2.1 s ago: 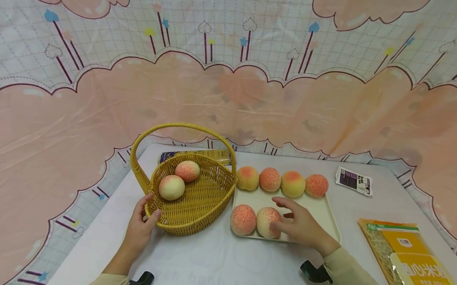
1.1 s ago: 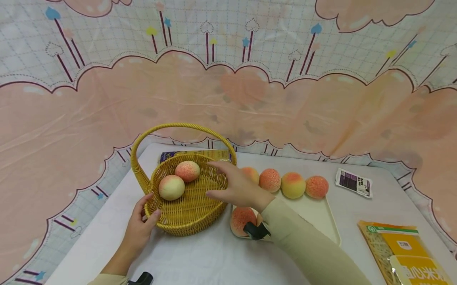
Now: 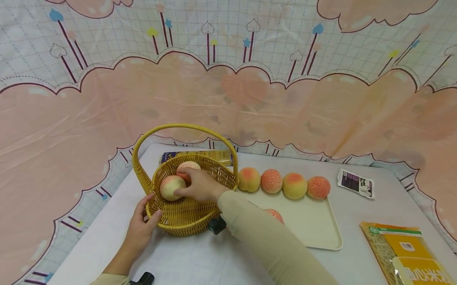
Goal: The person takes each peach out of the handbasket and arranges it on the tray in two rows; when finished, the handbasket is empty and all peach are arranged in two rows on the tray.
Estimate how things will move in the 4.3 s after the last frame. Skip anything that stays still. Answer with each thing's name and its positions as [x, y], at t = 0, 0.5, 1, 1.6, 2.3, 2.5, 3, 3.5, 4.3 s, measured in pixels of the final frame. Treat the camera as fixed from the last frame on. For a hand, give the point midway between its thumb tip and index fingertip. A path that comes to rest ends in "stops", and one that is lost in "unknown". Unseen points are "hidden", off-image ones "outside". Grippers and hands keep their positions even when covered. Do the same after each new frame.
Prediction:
pink and cream peach: [172, 188] [174, 188] [176, 192] [177, 193] [177, 193] [177, 193] [178, 193] [179, 194] [202, 190]
right hand: [171, 181] [171, 186] [174, 189] [172, 190] [172, 190] [173, 191] [175, 190] [172, 192] [195, 188]

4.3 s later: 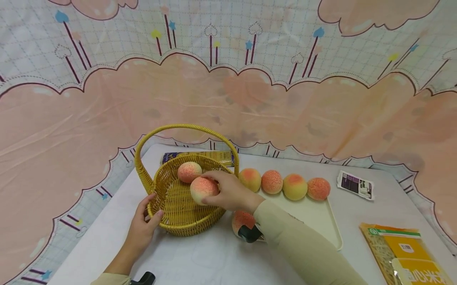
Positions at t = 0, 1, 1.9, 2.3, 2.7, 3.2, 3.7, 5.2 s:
pink and cream peach: [204, 191] [263, 197] [299, 205] [303, 216] [300, 225] stops
right hand: [197, 188] [256, 194] [293, 201] [297, 210] [295, 220] [292, 222] [292, 223] [289, 202]

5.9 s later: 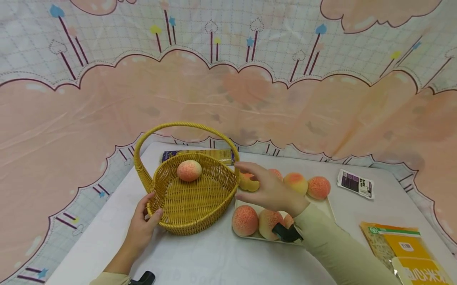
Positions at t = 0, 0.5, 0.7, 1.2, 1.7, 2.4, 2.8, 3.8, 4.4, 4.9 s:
pink and cream peach: [189, 170] [189, 170] [189, 170] [189, 171] [189, 171] [196, 180] [196, 186] [197, 191] [197, 183] [202, 186]
right hand: [230, 179] [200, 168] [191, 167] [185, 168] [184, 171] [190, 176] [192, 183] [190, 189] [192, 181] [193, 183]

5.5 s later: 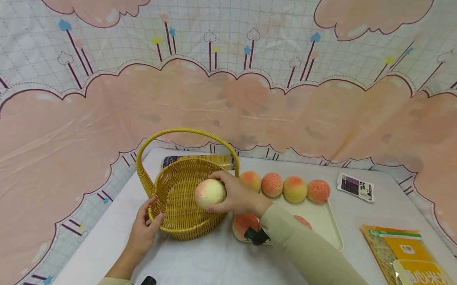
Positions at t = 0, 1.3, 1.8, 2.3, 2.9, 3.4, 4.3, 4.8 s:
pink and cream peach: [210, 194] [254, 204] [279, 202] [302, 202] [325, 212] [327, 218] [326, 233] [327, 235]
right hand: [203, 193] [246, 203] [273, 200] [298, 201] [319, 207] [323, 215] [319, 228] [321, 231]

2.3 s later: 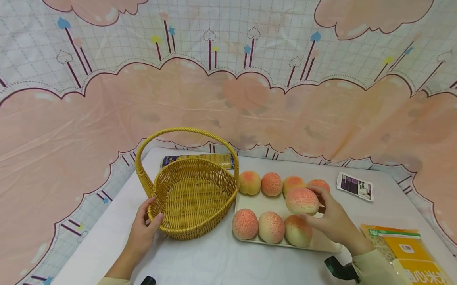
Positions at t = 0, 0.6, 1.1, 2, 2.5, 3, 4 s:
pink and cream peach: [302, 202] [325, 211] [327, 218] [326, 233] stops
right hand: [297, 200] [319, 207] [323, 215] [318, 227] [320, 230] stops

